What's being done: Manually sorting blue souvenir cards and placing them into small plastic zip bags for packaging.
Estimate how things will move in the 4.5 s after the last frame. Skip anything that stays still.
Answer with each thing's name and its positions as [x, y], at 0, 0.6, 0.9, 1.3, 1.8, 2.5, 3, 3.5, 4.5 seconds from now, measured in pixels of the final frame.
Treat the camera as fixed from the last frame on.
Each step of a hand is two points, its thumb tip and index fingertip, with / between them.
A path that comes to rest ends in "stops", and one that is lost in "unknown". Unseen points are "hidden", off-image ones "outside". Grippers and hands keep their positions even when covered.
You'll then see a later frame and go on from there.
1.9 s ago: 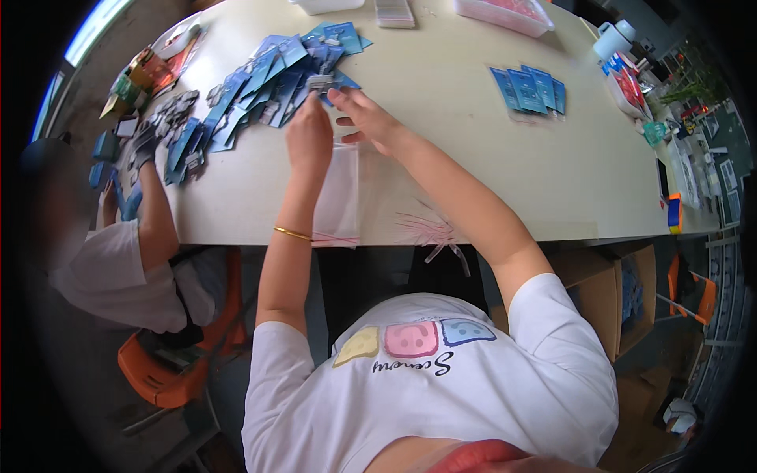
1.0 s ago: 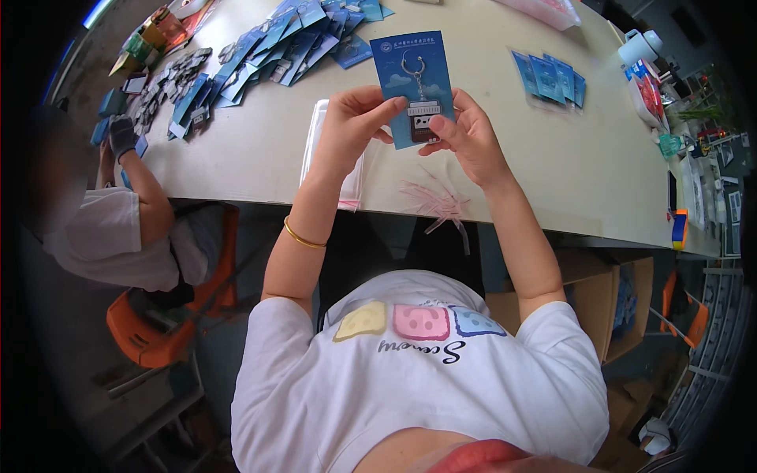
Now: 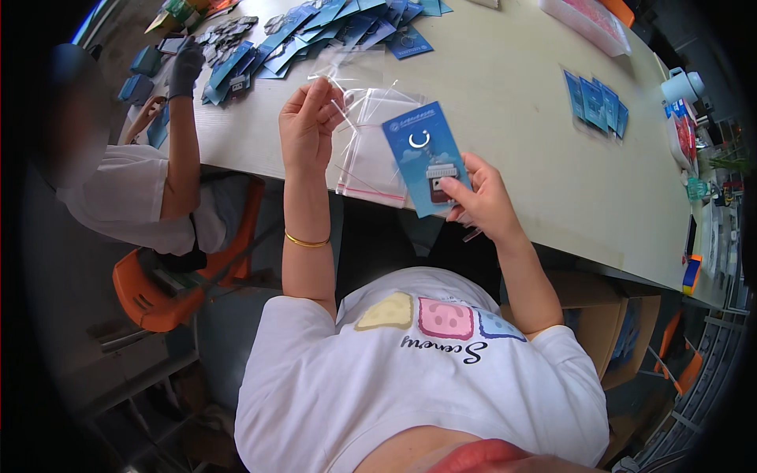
blue keychain card: [427, 158] [423, 141] [419, 135] [416, 90] [576, 84] [590, 101] stops
blue keychain card: [408, 44] [408, 44] [408, 44] [408, 44] [408, 44] [397, 43] [492, 40] [507, 97] [457, 74]
clear plastic bag: [351, 73] [373, 63] [413, 125] [416, 90] [576, 84] [590, 101] stops
clear plastic bag: hidden hidden hidden hidden [380, 147] [380, 147] [344, 75] [491, 63] [451, 73]
left hand: [320, 86]/[328, 86] [379, 97]/[381, 93] [411, 106]/[412, 105] [434, 115]/[437, 113] [380, 131]/[352, 116] [365, 139]/[359, 139] [353, 101]/[352, 89] [475, 96]/[485, 94] [418, 58]/[425, 49]
right hand: [448, 175]/[445, 161] [441, 167]/[439, 154] [444, 165]/[440, 146] [451, 149]/[452, 132] [576, 104]/[584, 90] [399, 58]/[437, 38] [510, 37]/[510, 29] [492, 64]/[484, 51] [455, 109]/[463, 86]

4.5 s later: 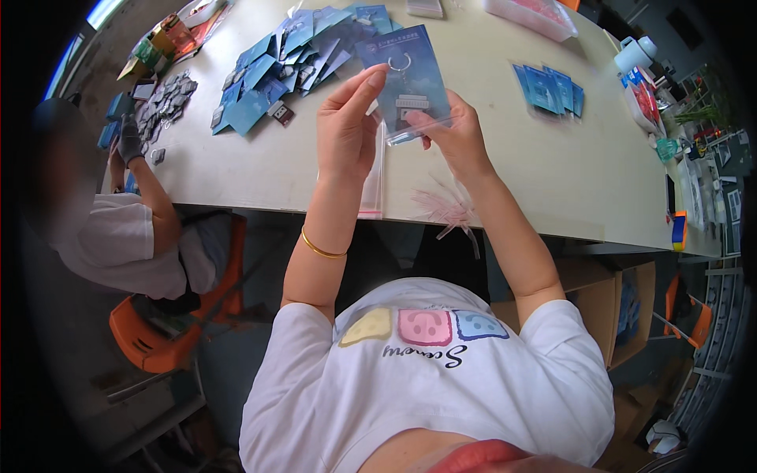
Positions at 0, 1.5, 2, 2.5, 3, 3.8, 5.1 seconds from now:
blue keychain card: [405, 83] [366, 112] [357, 82] [535, 81] [553, 93] stops
blue keychain card: [248, 111] [248, 111] [248, 111] [253, 104] [294, 78] [384, 76] [373, 151]
clear plastic bag: [400, 83] [364, 104] [358, 81] [536, 81] [553, 93] stops
clear plastic bag: hidden hidden hidden [358, 170] [358, 170] [358, 170] [325, 95]
left hand: [371, 75]/[377, 66] [354, 89]/[360, 84] [383, 111]/[388, 109] [253, 116]/[230, 99] [306, 113]/[261, 86] [375, 104]/[371, 92] [280, 98]/[285, 93]
right hand: [412, 117]/[417, 95] [398, 147]/[392, 124] [420, 114]/[416, 112] [543, 83]/[549, 68] [383, 109]/[384, 88] [406, 116]/[417, 98] [395, 184]/[388, 179]

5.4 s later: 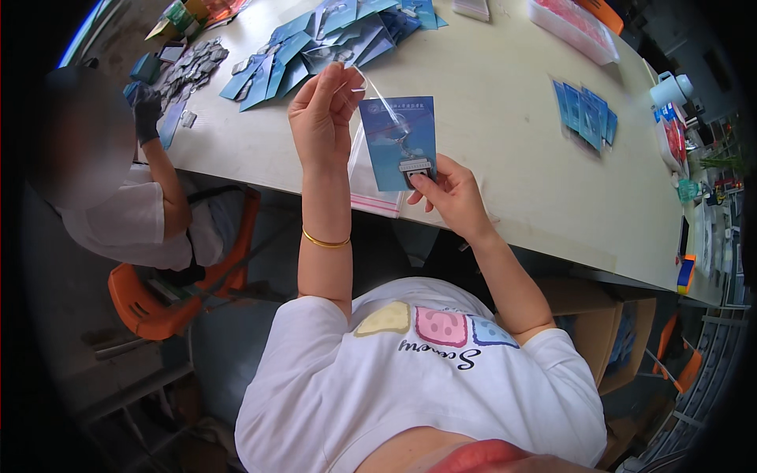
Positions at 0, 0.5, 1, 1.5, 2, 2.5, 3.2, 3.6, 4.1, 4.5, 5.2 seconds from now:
blue keychain card: [400, 143] [404, 141] [404, 112] [404, 83] [556, 82] [571, 111] stops
blue keychain card: hidden hidden hidden hidden hidden [347, 45] [454, 73] [452, 89] [437, 78] [436, 88] [458, 104]
clear plastic bag: [376, 80] [367, 71] [404, 104] [403, 80] [556, 82] [571, 111] stops
clear plastic bag: hidden hidden hidden hidden [384, 165] [384, 165] [384, 165] [384, 165] [384, 165] [384, 165] [362, 151]
left hand: [330, 72]/[337, 68] [320, 67]/[327, 59] [386, 90]/[395, 90] [419, 103]/[428, 104] [334, 50]/[319, 33] [348, 66]/[353, 49] [432, 79]/[438, 60] [454, 101]/[454, 99] [438, 86]/[443, 87] [416, 87]/[416, 90] [338, 125]/[333, 126]
right hand: [414, 177]/[409, 169] [420, 176]/[414, 166] [427, 152]/[421, 134] [441, 129]/[451, 105] [554, 106]/[558, 95] [432, 78]/[431, 79] [472, 83]/[458, 69] [476, 100]/[463, 86] [475, 111]/[484, 105] [458, 124]/[455, 119] [467, 136]/[466, 140]

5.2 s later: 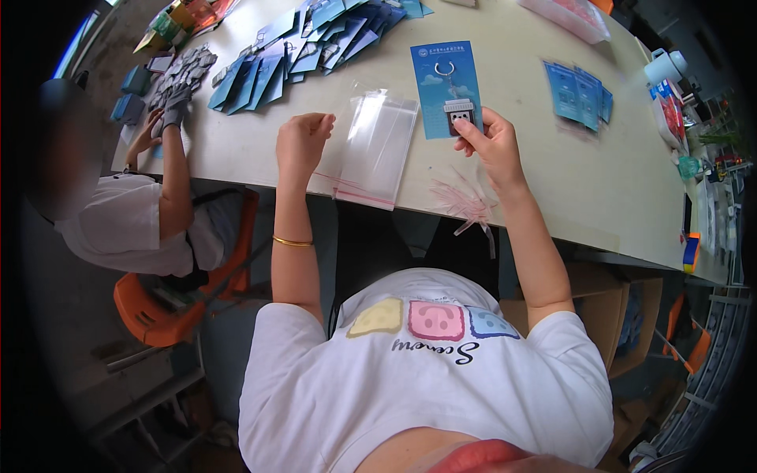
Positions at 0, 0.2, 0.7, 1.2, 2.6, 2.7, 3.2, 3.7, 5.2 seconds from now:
blue keychain card: [447, 90] [446, 92] [439, 110] [408, 114] [437, 98] [508, 77] [540, 98] stops
blue keychain card: hidden hidden hidden hidden hidden hidden [399, 0] [394, 2] [482, 80]
clear plastic bag: [355, 144] [355, 145] [311, 91] [314, 50] [437, 100] [508, 77] [540, 98] stops
clear plastic bag: hidden hidden hidden hidden [378, 153] [378, 153] [372, 149] [374, 160] [352, 58]
left hand: [328, 120]/[324, 121] [327, 118]/[329, 121] [322, 95]/[323, 89] [334, 68]/[333, 63] [396, 132]/[383, 128] [363, 137]/[338, 120] [351, 144]/[339, 152] [348, 150]/[338, 159] [355, 87]/[374, 84]
right hand: [459, 121]/[458, 125] [457, 123]/[457, 126] [452, 143]/[451, 147] [426, 153]/[422, 149] [477, 108]/[471, 99] [523, 96]/[526, 82] [420, 37]/[425, 27] outside [510, 61]/[505, 50]

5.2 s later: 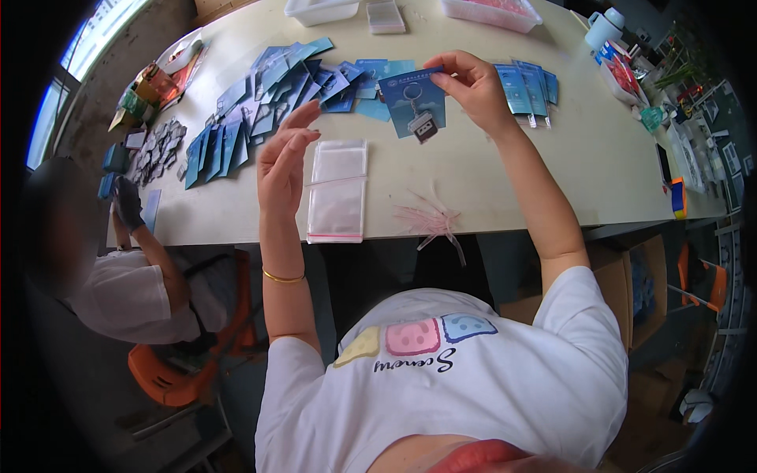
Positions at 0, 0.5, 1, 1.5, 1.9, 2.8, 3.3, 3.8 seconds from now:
blue keychain card: [413, 103] [388, 124] [412, 157] [382, 151] [368, 137] [345, 112] [506, 87] [517, 92]
clear plastic bag: [290, 116] [359, 103] [308, 91] [317, 89] [346, 105] [345, 112] [506, 87] [517, 92]
clear plastic bag: [338, 190] [338, 190] [338, 190] [338, 190] [338, 190] [338, 190] [338, 190] [298, 178]
left hand: [299, 140]/[314, 134] [362, 101]/[379, 99] [295, 96]/[300, 90] [292, 90]/[299, 83] [329, 100]/[336, 95] [360, 133]/[367, 137] [330, 195]/[305, 188] [297, 191]/[297, 186]
right hand: [434, 76]/[428, 68] [397, 119]/[405, 94] [410, 187]/[414, 174] [389, 182]/[389, 166] [379, 167]/[376, 148] [391, 152]/[388, 134] [487, 93]/[497, 74] [415, 76]/[423, 75]

